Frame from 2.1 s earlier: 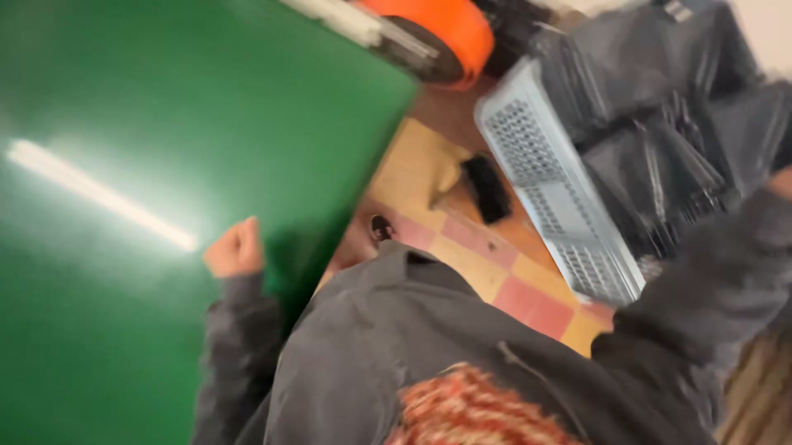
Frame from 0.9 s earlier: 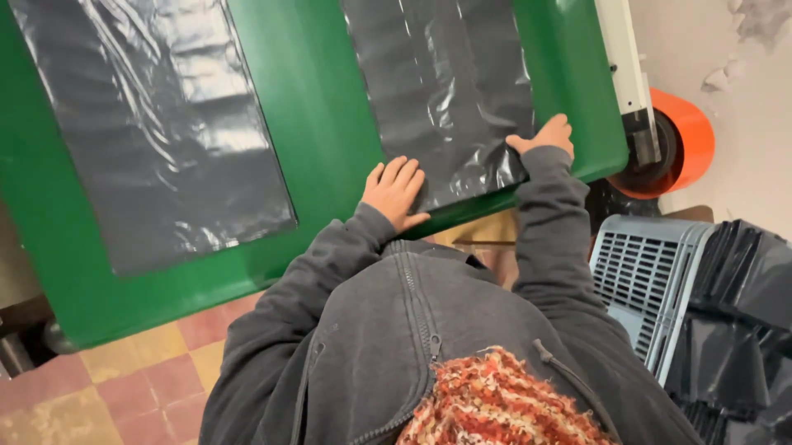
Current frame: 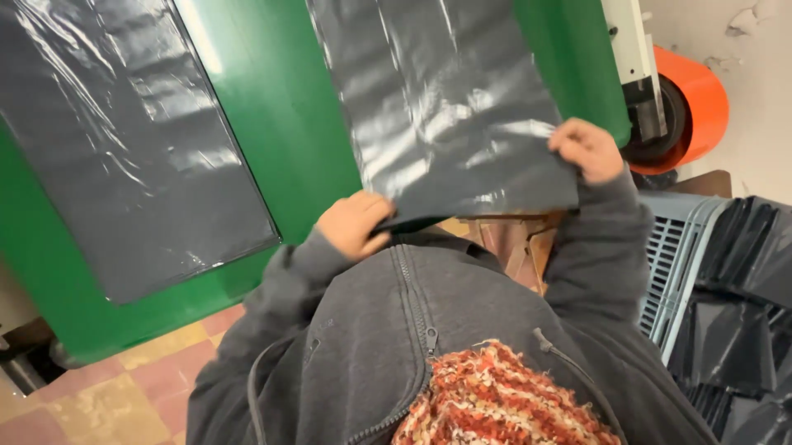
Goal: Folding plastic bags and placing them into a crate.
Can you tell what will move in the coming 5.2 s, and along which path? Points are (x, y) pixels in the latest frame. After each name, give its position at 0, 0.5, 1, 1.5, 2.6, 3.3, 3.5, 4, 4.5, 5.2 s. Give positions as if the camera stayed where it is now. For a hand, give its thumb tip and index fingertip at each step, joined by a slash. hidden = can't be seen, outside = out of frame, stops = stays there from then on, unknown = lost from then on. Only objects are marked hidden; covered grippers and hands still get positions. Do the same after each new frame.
black plastic bag: (439, 105) (397, 56) (401, 52) (397, 70) (448, 64) (403, 77) stops
black plastic bag: (130, 142) (130, 142) (130, 142) (130, 142) (130, 142) outside outside outside outside (34, 10)
left hand: (384, 227)/(386, 209) (308, 28)/(305, 36) (375, 70)/(362, 63) (297, 99)/(321, 91) (421, 54)/(402, 41) (230, 160)/(214, 145) (205, 171)/(192, 154) outside outside (201, 129)/(155, 92)
right hand: (563, 140)/(556, 138) outside/(469, 2) (436, 22)/outside (465, 106)/(454, 95) (499, 90)/(504, 82) (233, 144)/(208, 98) (238, 146)/(225, 142) outside outside (328, 72)/(316, 64)

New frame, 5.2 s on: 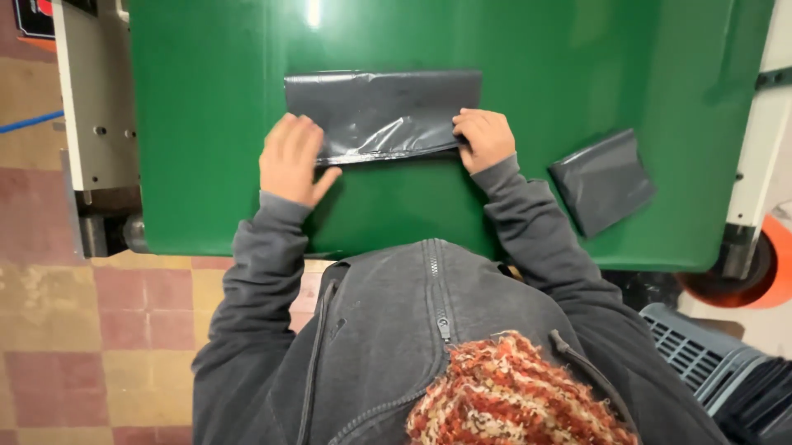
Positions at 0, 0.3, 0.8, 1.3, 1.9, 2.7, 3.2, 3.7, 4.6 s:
black plastic bag: (601, 182) (601, 182) (601, 182) (566, 190) (538, 199) (708, 150) (753, 309) hidden hidden
black plastic bag: (384, 116) (388, 160) (391, 178) (523, 169) (515, 187) (585, 168) (751, 308) hidden hidden
left hand: (333, 164)/(311, 126) (356, 226)/(353, 219) (373, 167)/(346, 158) (497, 155)/(478, 145) (497, 166)/(485, 148) (581, 132)/(600, 106) (487, 136)/(485, 126) (478, 141)/(476, 134) (492, 186)/(501, 147)
right hand: (463, 139)/(458, 132) (384, 228)/(367, 206) (406, 199)/(403, 198) (539, 169)/(575, 155) (528, 183)/(568, 147) (628, 184)/(643, 173) (767, 336)/(780, 358) unknown

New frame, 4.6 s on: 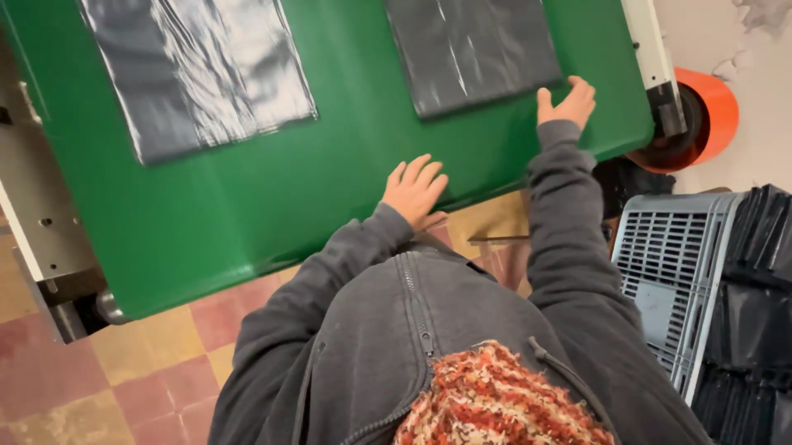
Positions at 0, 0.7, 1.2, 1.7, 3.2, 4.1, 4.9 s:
black plastic bag: (473, 47) (466, 87) (471, 70) (476, 66) (508, 93) (509, 49) (509, 49)
black plastic bag: (200, 68) (200, 68) (200, 68) (200, 68) (200, 68) (201, 74) (262, 31)
left hand: (443, 216)/(443, 176) (444, 205)/(441, 196) (401, 20)/(389, 16) (423, 12)/outside (485, 73)/(477, 93) (296, 161)/(273, 132) (161, 4)/outside
right hand: (542, 91)/(570, 76) (570, 109)/(577, 91) outside/(558, 10) outside (520, 128)/(516, 121) (311, 110)/(287, 86) outside

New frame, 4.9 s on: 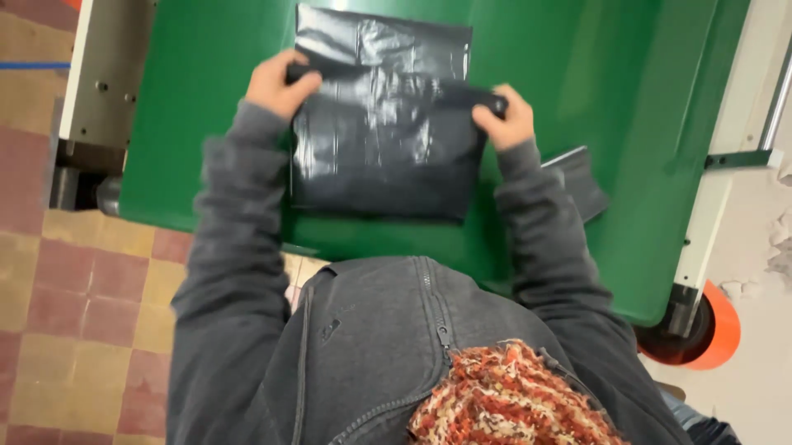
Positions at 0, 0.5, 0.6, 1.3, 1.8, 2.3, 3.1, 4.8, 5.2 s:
black plastic bag: (577, 183) (577, 183) (577, 183) (577, 183) (577, 183) (577, 183) (512, 178) hidden hidden
black plastic bag: (384, 124) (390, 142) (386, 142) (397, 179) (401, 219) (389, 210) (499, 174) hidden hidden
left hand: (319, 84)/(309, 72) (354, 89)/(330, 66) (376, 124)/(364, 111) (349, 222)/(344, 194) (363, 197)/(368, 226) (377, 200)/(356, 198) (498, 147)/(478, 139) (536, 222)/(529, 215) (545, 221)/(525, 236)
right hand: (475, 112)/(484, 102) (443, 83)/(452, 66) (440, 87)/(443, 73) (463, 212)/(457, 197) (416, 268)/(413, 260) (411, 236)/(414, 229) (535, 179)/(569, 165) unknown

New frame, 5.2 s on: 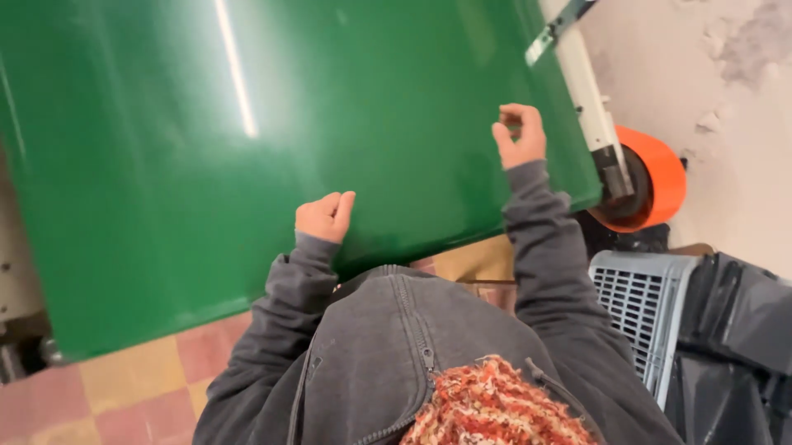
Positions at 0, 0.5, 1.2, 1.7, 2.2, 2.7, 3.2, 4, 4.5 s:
black plastic bag: hidden (394, 31) (394, 163) (359, 190) (380, 200) (373, 193) (383, 195) (392, 190) (384, 176)
left hand: (350, 193)/(334, 214) (349, 215)/(340, 221) (362, 284)/(353, 240) (277, 267)/(278, 256) (299, 144)/(285, 137) (287, 170)/(342, 167) (344, 190)/(327, 162) (366, 213)/(375, 217) (341, 166)/(326, 152)
right hand: (500, 126)/(508, 110) (491, 99)/(506, 86) (466, 203)/(483, 202) (518, 215)/(483, 217) (413, 137)/(426, 101) (420, 151)/(415, 147) (407, 205)/(408, 177) (397, 240)/(382, 226) (442, 188)/(447, 178)

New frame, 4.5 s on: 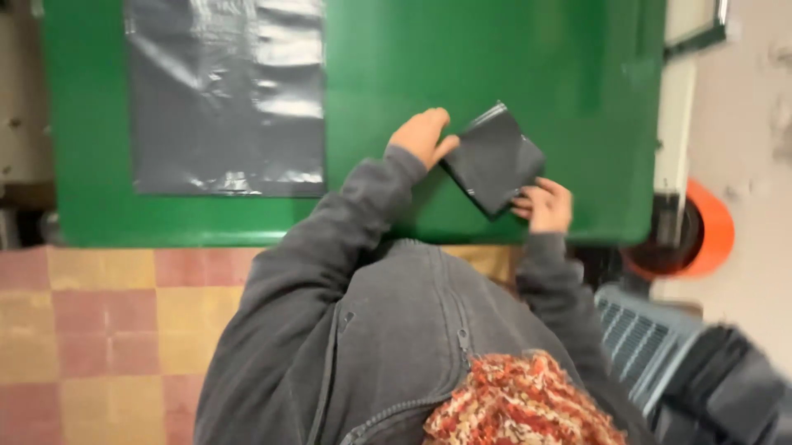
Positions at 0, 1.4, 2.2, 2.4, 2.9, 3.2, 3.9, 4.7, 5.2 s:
black plastic bag: (493, 161) hidden (414, 126) (414, 126) (414, 126) (414, 126) (428, 120) (545, 186) (659, 332)
black plastic bag: (228, 94) (287, 37) (310, 71) (308, 85) (317, 117) (321, 115) (419, 134) (432, 172) (634, 331)
left hand: (450, 142)/(436, 126) outside (166, 21)/(235, 25) (219, 83)/(200, 53) (267, 111)/(278, 135) (279, 90)/(256, 83) (393, 110)/(379, 107) (458, 162)/(467, 147) (539, 219)/(564, 204)
right hand: (530, 187)/(533, 179) outside (369, 85)/(358, 74) (373, 112)/(363, 99) (306, 176)/(296, 168) (337, 137)/(335, 135) (446, 130)/(472, 119) (464, 163)/(479, 137) (655, 354)/(672, 373)

